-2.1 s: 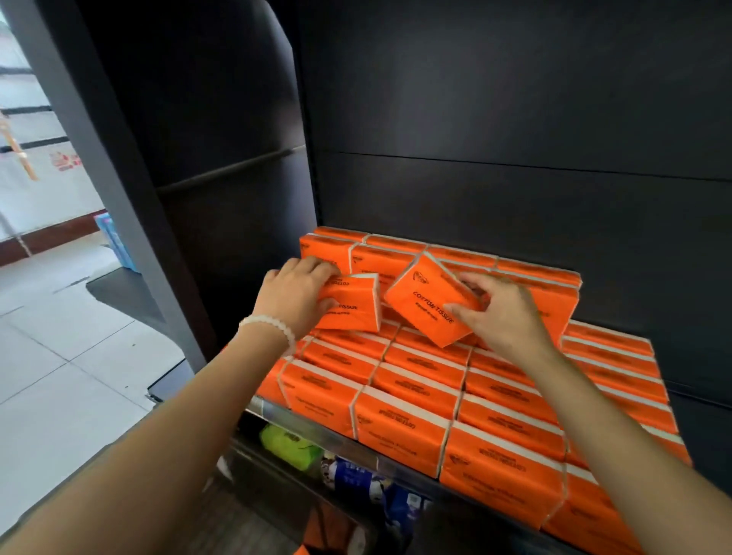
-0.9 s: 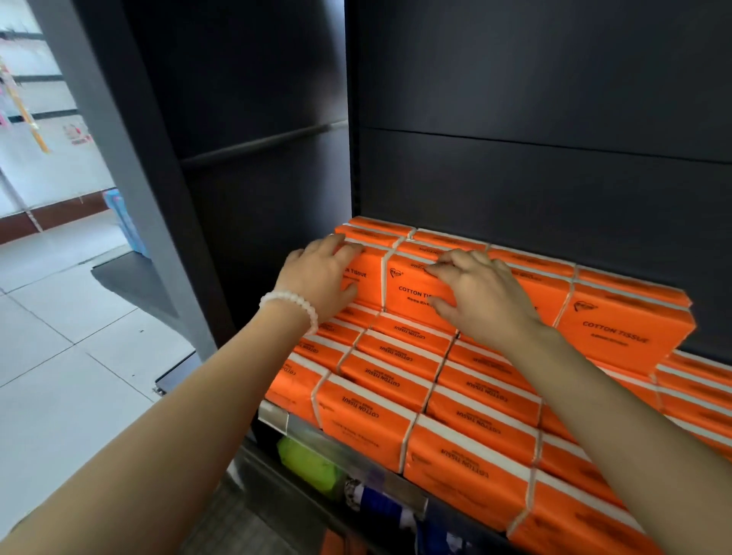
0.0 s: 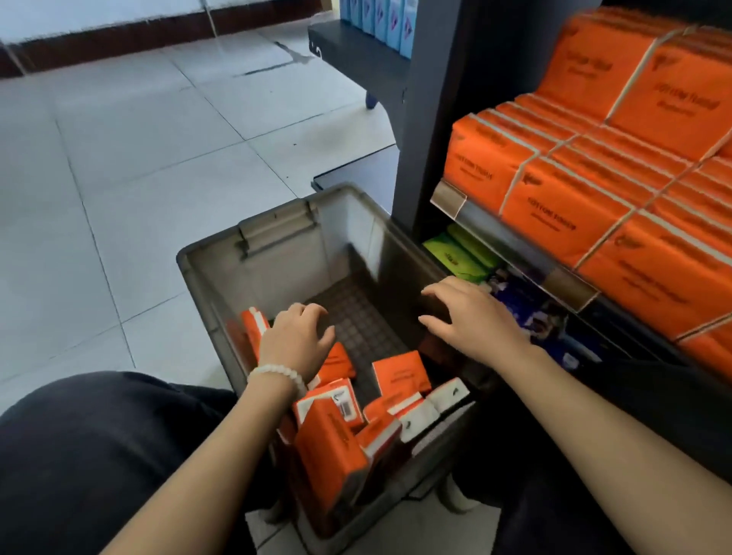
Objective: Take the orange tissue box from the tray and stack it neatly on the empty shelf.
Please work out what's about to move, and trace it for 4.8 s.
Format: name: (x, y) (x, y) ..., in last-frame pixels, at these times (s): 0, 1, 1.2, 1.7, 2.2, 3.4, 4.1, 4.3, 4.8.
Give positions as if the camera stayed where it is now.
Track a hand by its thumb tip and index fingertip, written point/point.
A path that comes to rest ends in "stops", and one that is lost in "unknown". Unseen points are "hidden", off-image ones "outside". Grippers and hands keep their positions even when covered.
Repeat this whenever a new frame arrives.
orange tissue pack: (334, 364) (327, 379) (328, 379) (347, 335) (547, 258) outside outside outside outside
orange tissue pack: (401, 374) (392, 382) (395, 383) (411, 328) outside outside outside outside outside
left hand: (331, 322)/(323, 310) (345, 352)/(325, 354) (349, 352)/(325, 351) (377, 300)/(343, 295) (658, 228)/(583, 150) (701, 144)/(677, 77) outside outside outside
right hand: (419, 310)/(420, 284) (373, 370)/(386, 359) (379, 378)/(388, 364) (401, 319)/(412, 300) outside outside outside outside outside

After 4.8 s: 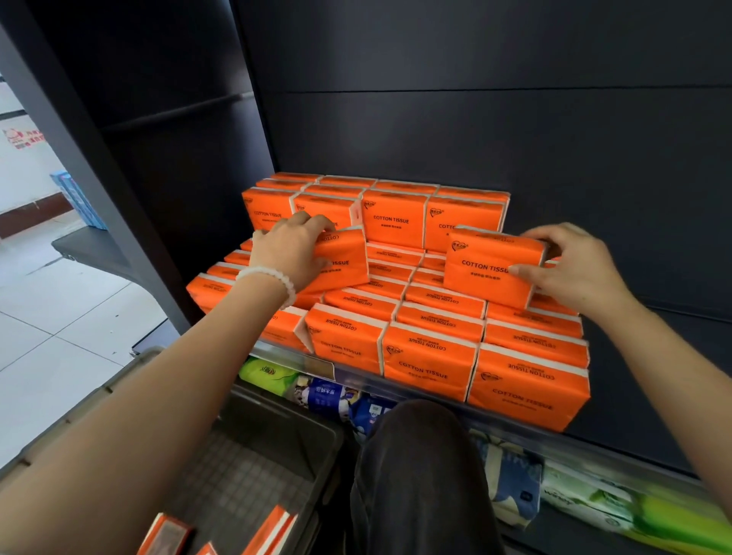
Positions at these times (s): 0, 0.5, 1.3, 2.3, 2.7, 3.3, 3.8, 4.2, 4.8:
orange tissue pack: (333, 260) (395, 224) (387, 232) hidden hidden hidden hidden hidden (383, 222)
orange tissue pack: (494, 266) (472, 240) (460, 242) hidden hidden hidden hidden hidden (471, 228)
orange tissue pack: outside outside outside outside outside outside outside (169, 523) (175, 382)
orange tissue pack: (261, 544) (261, 544) (261, 544) (261, 544) (257, 545) (251, 539) (246, 534) (225, 480) (277, 318)
left hand: (328, 258)/(328, 225) (386, 224)/(397, 192) (364, 245)/(372, 207) (143, 536)/(133, 526) (211, 538)/(196, 544) (220, 543)/outside (215, 534)/(194, 554) (188, 478)/(163, 502) (212, 298)/(190, 319)
right hand: (510, 264)/(519, 232) (487, 237)/(500, 203) (457, 249)/(458, 219) (203, 483)/(209, 448) (248, 528)/(270, 497) (247, 542)/(253, 504) (238, 517)/(250, 506) (230, 467)/(234, 452) (273, 272)/(288, 238)

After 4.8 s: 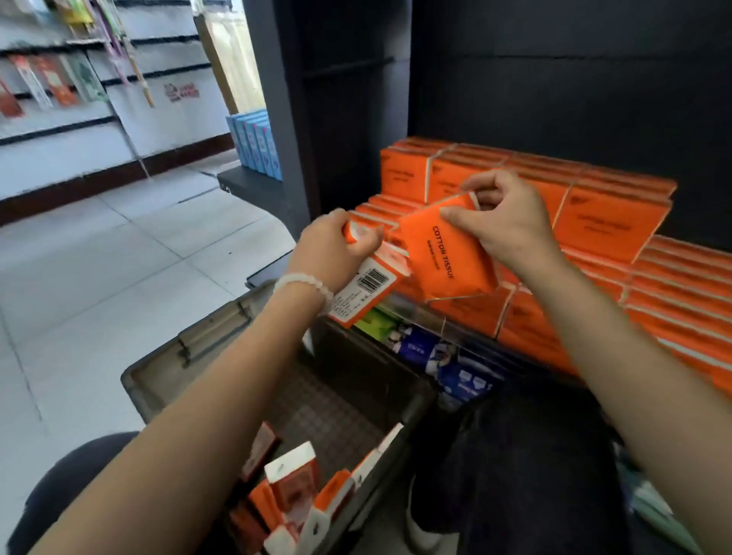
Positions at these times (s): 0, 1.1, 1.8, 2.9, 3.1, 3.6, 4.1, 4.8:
orange tissue pack: (364, 280) (487, 222) (476, 232) (459, 204) (459, 182) (458, 211) (452, 219) (392, 186)
orange tissue pack: (447, 248) (570, 239) (572, 243) (570, 243) (572, 245) (571, 244) (564, 245) (473, 196)
left hand: (382, 226)/(362, 240) (531, 201)/(500, 196) (505, 217)/(492, 215) (452, 216)/(442, 160) (470, 169)/(461, 140) (453, 212)/(455, 145) (458, 208)/(470, 178) (388, 173)/(408, 153)
right hand: (440, 211)/(459, 183) (557, 233)/(574, 201) (565, 232)/(584, 203) (572, 247)/(606, 200) (579, 250)/(613, 209) (579, 247)/(610, 212) (572, 237)/(594, 200) (478, 188)/(492, 161)

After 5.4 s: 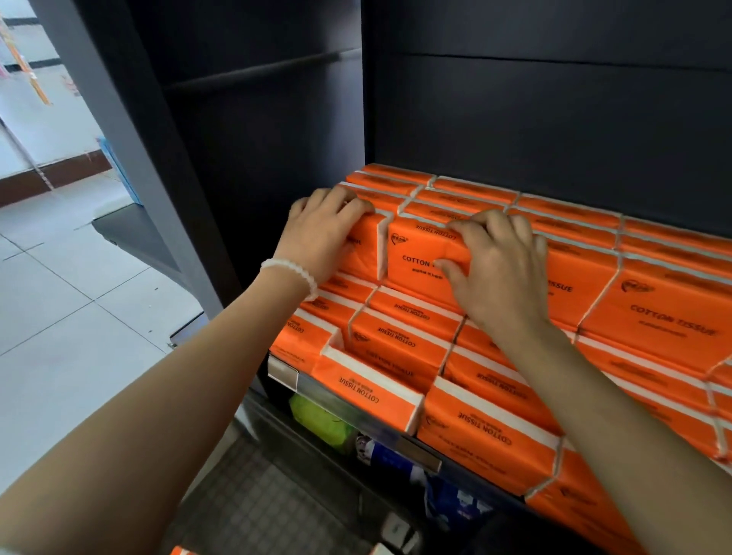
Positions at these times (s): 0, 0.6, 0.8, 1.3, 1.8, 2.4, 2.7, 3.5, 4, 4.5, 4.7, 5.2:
orange tissue pack: (357, 246) (356, 239) (345, 234) stops
orange tissue pack: hidden hidden hidden outside outside outside outside outside (392, 422) (429, 343) (418, 351) (422, 344)
orange tissue pack: hidden hidden hidden outside outside outside outside outside (656, 418) (611, 392) (607, 387) (602, 381)
left hand: (348, 238)/(366, 202) (344, 256)/(358, 207) (308, 319)/(315, 274) outside outside outside outside outside/(238, 513) (375, 360)/(360, 317) (418, 331)/(420, 289) (409, 351)/(414, 307) (437, 338)/(375, 294)
right hand: (440, 263)/(454, 225) (431, 266)/(446, 221) (398, 320)/(411, 278) outside/(298, 540) outside outside outside outside/(377, 513) (637, 358)/(665, 271) (575, 354)/(579, 295) (577, 370)/(587, 299) (578, 363)/(586, 299)

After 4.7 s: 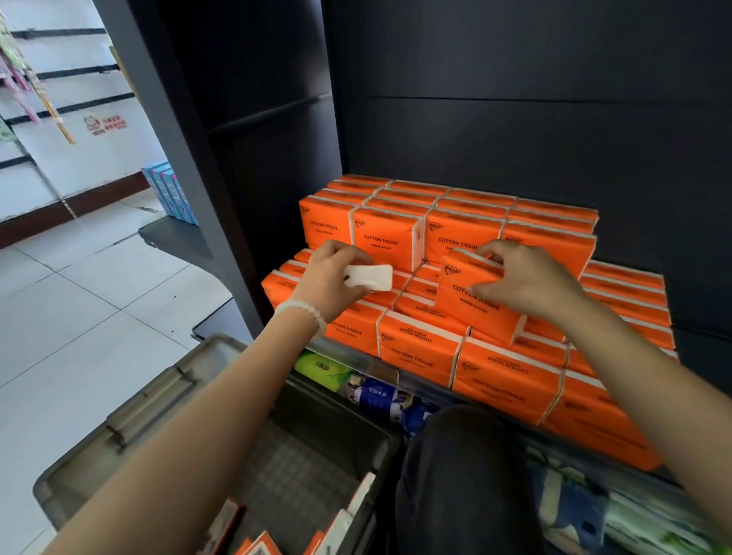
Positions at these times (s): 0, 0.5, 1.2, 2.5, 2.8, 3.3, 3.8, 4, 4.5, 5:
orange tissue pack: (366, 281) (373, 284) (376, 275) (469, 257) (457, 258) (456, 258) (446, 252) stops
orange tissue pack: (480, 295) (480, 294) (480, 292) (566, 279) (534, 269) (531, 271) (539, 274) stops
left hand: (366, 290)/(368, 262) (385, 282)/(346, 261) (378, 263)/(349, 238) (462, 252)/(481, 223) (449, 249)/(468, 223) (452, 264)/(466, 226) (403, 281)/(402, 254) (321, 343)/(318, 314) (193, 476)/(179, 454) (222, 487)/(207, 476)
right hand: (463, 287)/(474, 247) (465, 284)/(475, 248) (464, 283)/(475, 245) (563, 277)/(573, 240) (534, 269)/(545, 232) (531, 269)/(533, 233) (451, 306)/(453, 274) (377, 355)/(377, 328) (258, 470)/(259, 438) (259, 553)/(270, 520)

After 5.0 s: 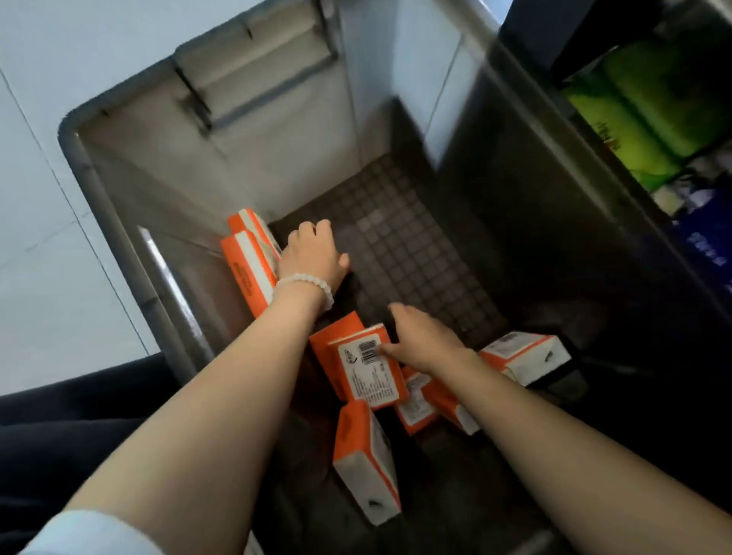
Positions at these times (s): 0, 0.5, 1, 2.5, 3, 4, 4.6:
orange tissue pack: (320, 269) (349, 260) (497, 313) hidden hidden hidden hidden
orange tissue pack: (369, 367) (375, 346) (577, 403) hidden hidden hidden hidden
left hand: (342, 249)/(323, 223) (342, 249)/(332, 218) (503, 245)/(504, 140) unknown
right hand: (374, 345)/(389, 311) (371, 338)/(383, 300) (540, 350)/(575, 263) unknown

